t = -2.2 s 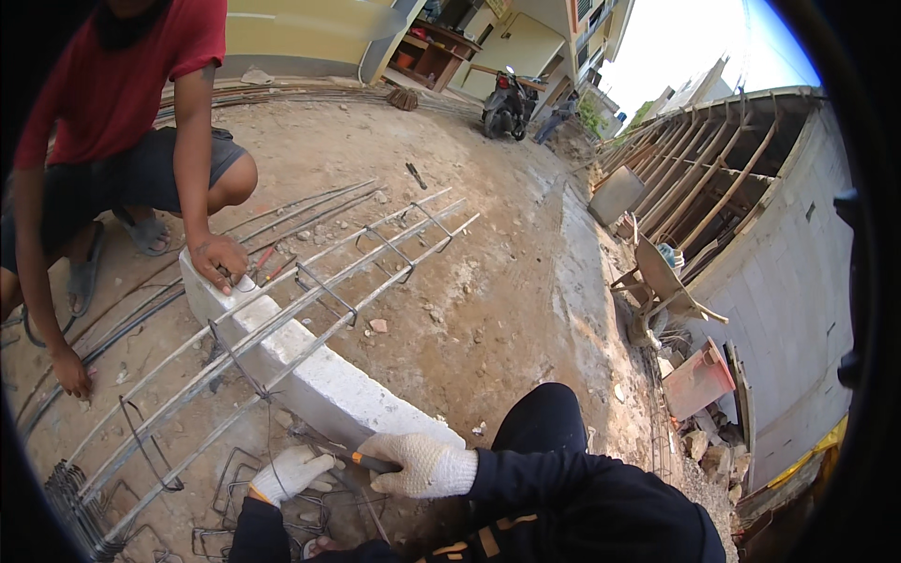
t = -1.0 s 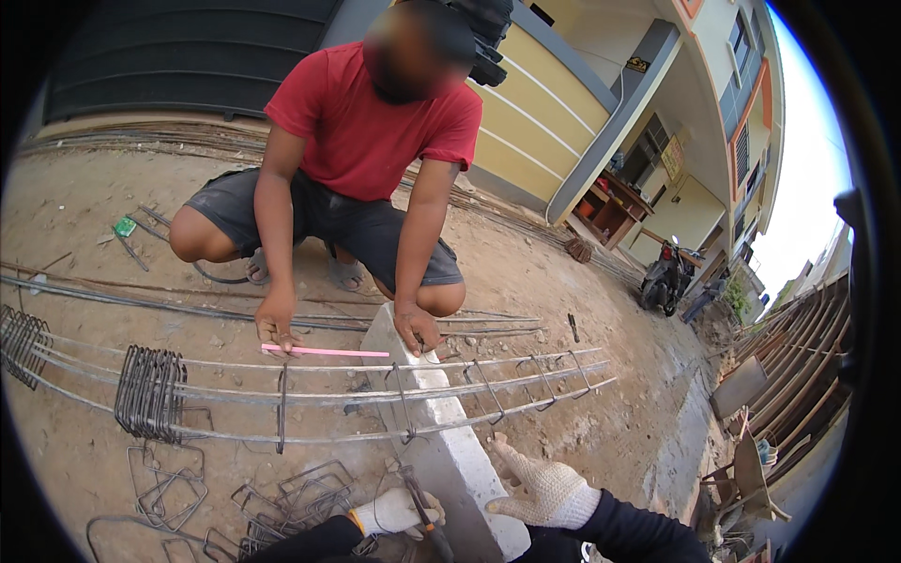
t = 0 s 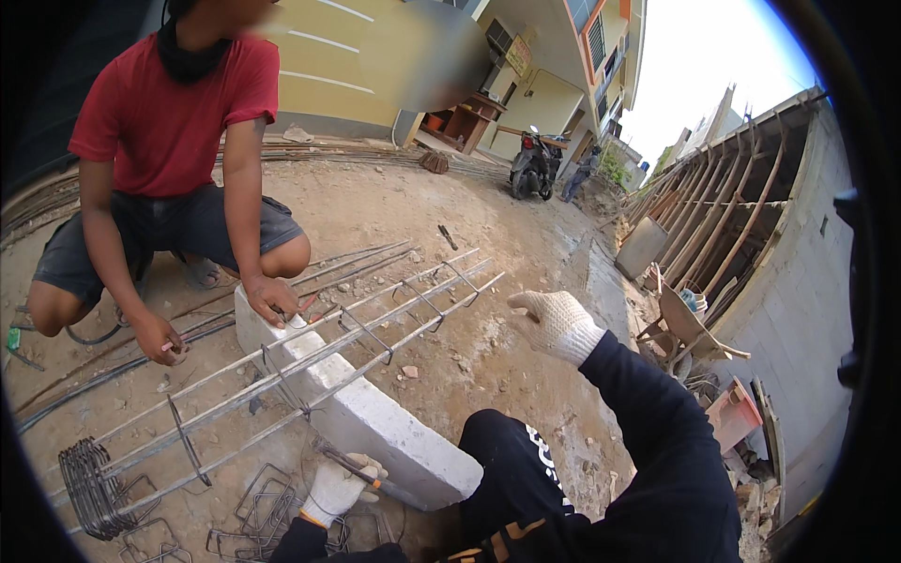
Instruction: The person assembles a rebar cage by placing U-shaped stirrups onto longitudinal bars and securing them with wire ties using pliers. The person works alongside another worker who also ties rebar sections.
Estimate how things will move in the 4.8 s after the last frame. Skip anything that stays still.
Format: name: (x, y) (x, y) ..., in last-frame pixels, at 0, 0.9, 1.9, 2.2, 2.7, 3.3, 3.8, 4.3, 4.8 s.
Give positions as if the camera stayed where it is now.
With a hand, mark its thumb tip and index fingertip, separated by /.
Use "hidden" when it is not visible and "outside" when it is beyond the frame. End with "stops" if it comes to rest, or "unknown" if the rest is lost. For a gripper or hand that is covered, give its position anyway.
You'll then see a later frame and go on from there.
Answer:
pliers with orange-banded handles: (360, 474) (389, 461) (385, 431) (382, 425) (380, 419) (390, 422) (382, 441) (386, 446) (391, 440)
thin tie wire: hidden (323, 488) hidden hidden (330, 456) (382, 390) (387, 365) (415, 372) (410, 382)
left hand: (374, 471)/(377, 471) (390, 469)/(396, 465) (388, 440)/(398, 434) (385, 434)/(395, 428) (387, 429)/(399, 426) (362, 438)/(378, 430) (324, 391)/(337, 383) (331, 398)/(341, 388) (335, 393)/(342, 381)
right hand: (519, 326)/(518, 300) (421, 492)/(439, 485) (416, 444)/(440, 432) (414, 428)/(437, 419) (431, 444)/(411, 385) (450, 457)/(434, 428) (432, 487)/(433, 454) (461, 406)/(431, 434) (535, 414)/(527, 385)

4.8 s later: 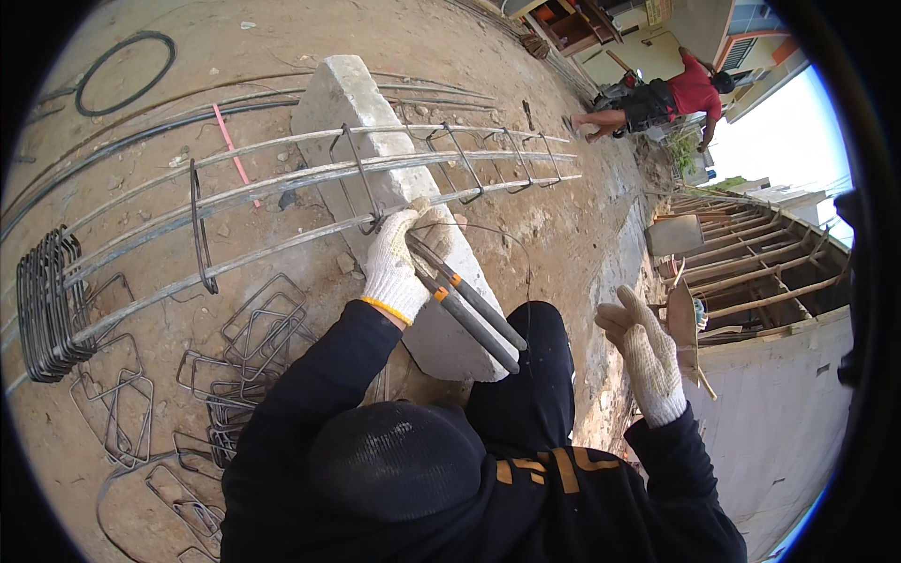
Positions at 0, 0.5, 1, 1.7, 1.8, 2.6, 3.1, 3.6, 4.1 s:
pliers with orange-banded handles: (449, 289) (447, 293) (454, 287) (469, 291) (477, 287) (462, 290) (441, 335) (325, 263) (309, 270)
left hand: (408, 212)/(420, 201) (407, 214)/(418, 202) (416, 211)/(424, 204) (458, 232)/(473, 219) (466, 231)/(478, 219) (461, 244)/(470, 233) (435, 340)/(427, 301) (382, 430)/(379, 429) unknown
right hand: (626, 329)/(620, 296) (546, 349)/(533, 334) (466, 353)/(497, 287) (478, 360)/(513, 273) (488, 335)/(516, 263) (477, 339)/(493, 289) (475, 383)/(475, 391) (336, 299)/(337, 309) (337, 298)/(335, 289)

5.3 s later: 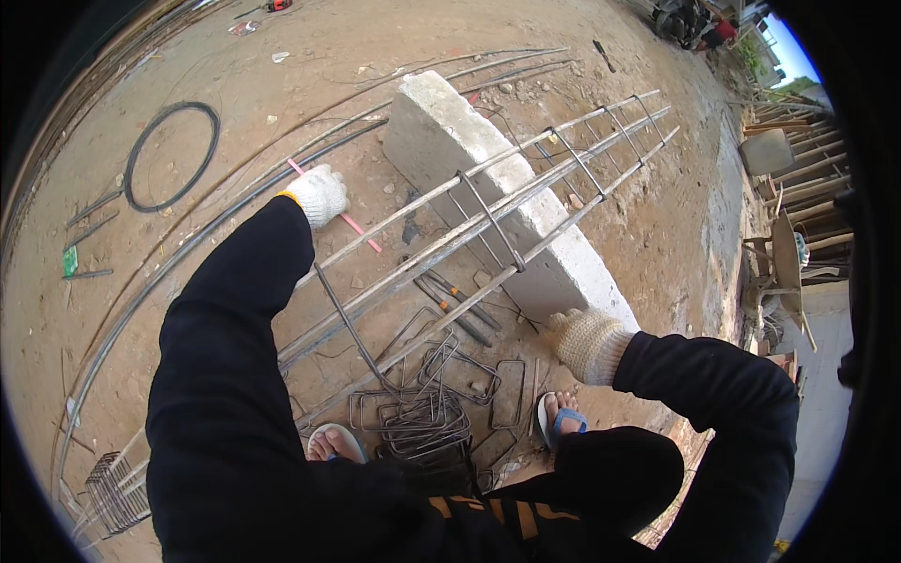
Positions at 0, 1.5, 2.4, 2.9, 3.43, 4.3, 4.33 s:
bright pink stick: (338, 208) (437, 344) (571, 234) (528, 231) hidden hidden hidden
pale pink stick: (534, 397) (534, 397) (534, 397) (534, 397) (530, 367) (454, 333) (453, 333)
left hand: (324, 208)/(334, 205) (332, 356)/(307, 286) (365, 388)/(338, 282) (342, 393)/(322, 279) (358, 377)/(313, 258) (371, 382)/(322, 262) (373, 382)/(322, 263)
right hand: (566, 356)/(557, 342) (526, 342)/(514, 327) (602, 283)/(598, 278) (523, 399)/(532, 399) (530, 383)/(530, 372) (460, 338)/(434, 305) (461, 336)/(436, 303)

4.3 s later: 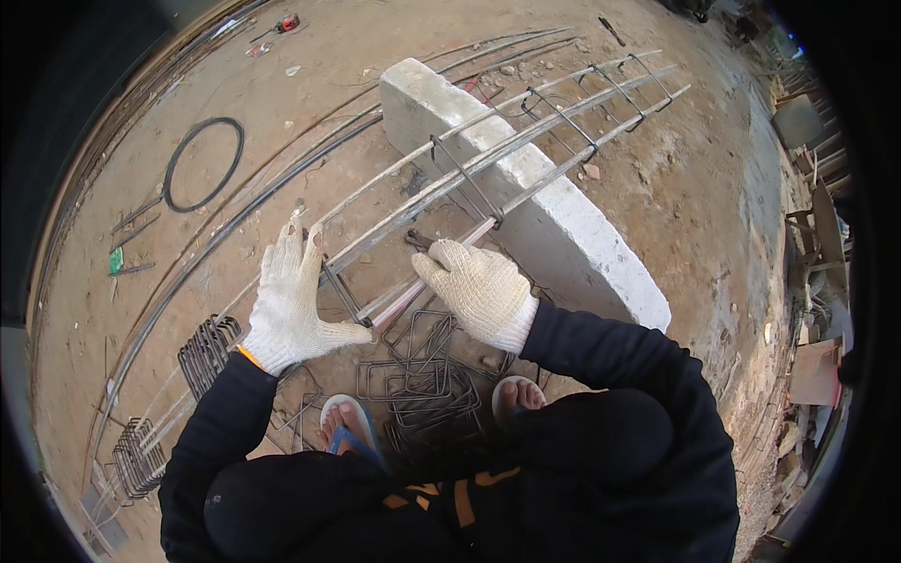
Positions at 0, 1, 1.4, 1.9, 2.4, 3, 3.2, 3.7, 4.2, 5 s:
pliers with orange-banded handles: (422, 243) (422, 243) (422, 243) (422, 243) (422, 243) (509, 295) (496, 284) stops
thin tie wire: hidden hidden hidden (505, 269) (531, 296) (573, 345) (592, 383) (575, 406) (468, 374) (342, 284)
pale pink stick: (428, 279) (426, 265) (431, 264) (530, 330) stops
rectangular steel stirrup: (343, 293) (355, 277) (355, 276) (347, 266) stops
left hand: (365, 338)/(313, 224) (385, 311)/(322, 213) (382, 315)/(318, 212) (437, 392)/(443, 346) (478, 330)/(490, 279) (492, 288)/(470, 285) (503, 303)/(477, 302) (398, 389)/(383, 337) (385, 377)/(381, 351) (354, 306)/(352, 298)
right hand: (449, 290)/(421, 257) (445, 264)/(425, 241) (458, 274)/(439, 253) (527, 298)/(525, 290) (531, 315)/(524, 295) (612, 350)/(606, 334) (626, 371)/(619, 364) (628, 381)/(613, 376) (541, 398)/(533, 400) (347, 271)/(337, 254)

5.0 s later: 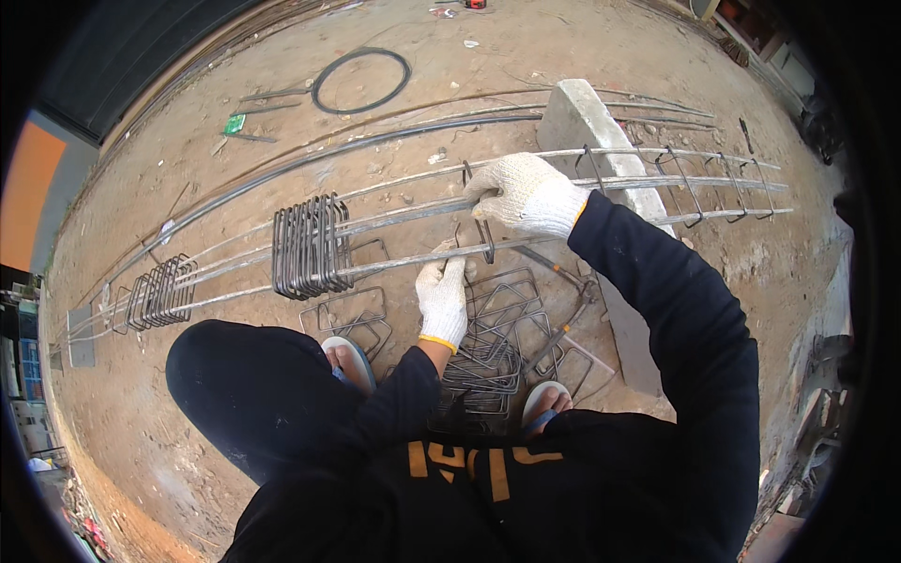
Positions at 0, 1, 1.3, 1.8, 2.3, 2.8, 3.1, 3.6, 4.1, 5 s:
thin tie wire: (465, 225) (468, 235) (470, 239) (490, 228) (491, 240) (502, 259) (504, 261) (503, 264) (507, 246) (499, 245)
left hand: (457, 254)/(456, 248) (456, 253)/(457, 241) (471, 256)/(470, 248) (493, 267)/(491, 257) (501, 259)/(501, 262) (497, 263)/(494, 259) (499, 262)/(498, 260) stops
right hand: (479, 214)/(474, 199) (450, 233)/(441, 219) (465, 226)/(458, 221) (483, 201)/(479, 204) (491, 219)/(488, 215) (534, 293)/(509, 281) (534, 298)/(511, 289) (538, 280)/(516, 277) (522, 251)/(526, 236) (514, 235)/(516, 227)

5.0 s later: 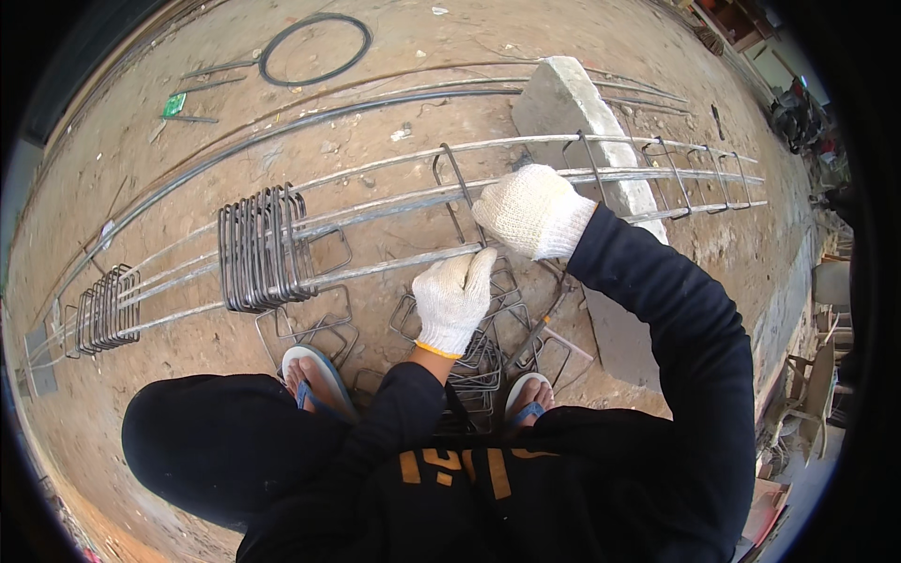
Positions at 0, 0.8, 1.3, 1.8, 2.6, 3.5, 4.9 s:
thin tie wire: (483, 239) (487, 255) (488, 274) (467, 305) (422, 166) (479, 275) hidden
left hand: (489, 254)/(481, 262) (482, 262)/(476, 262) (491, 308)/(496, 316) (481, 267)/(499, 258) (487, 265)/(504, 264) (463, 257)/(478, 269) (517, 378)/(503, 366)
right hand: (499, 228)/(501, 218) (501, 285)/(502, 265) (492, 283)/(492, 266) (520, 294)/(509, 260) (470, 201)/(454, 204) (489, 358)/(475, 345) (513, 324)/(524, 336)

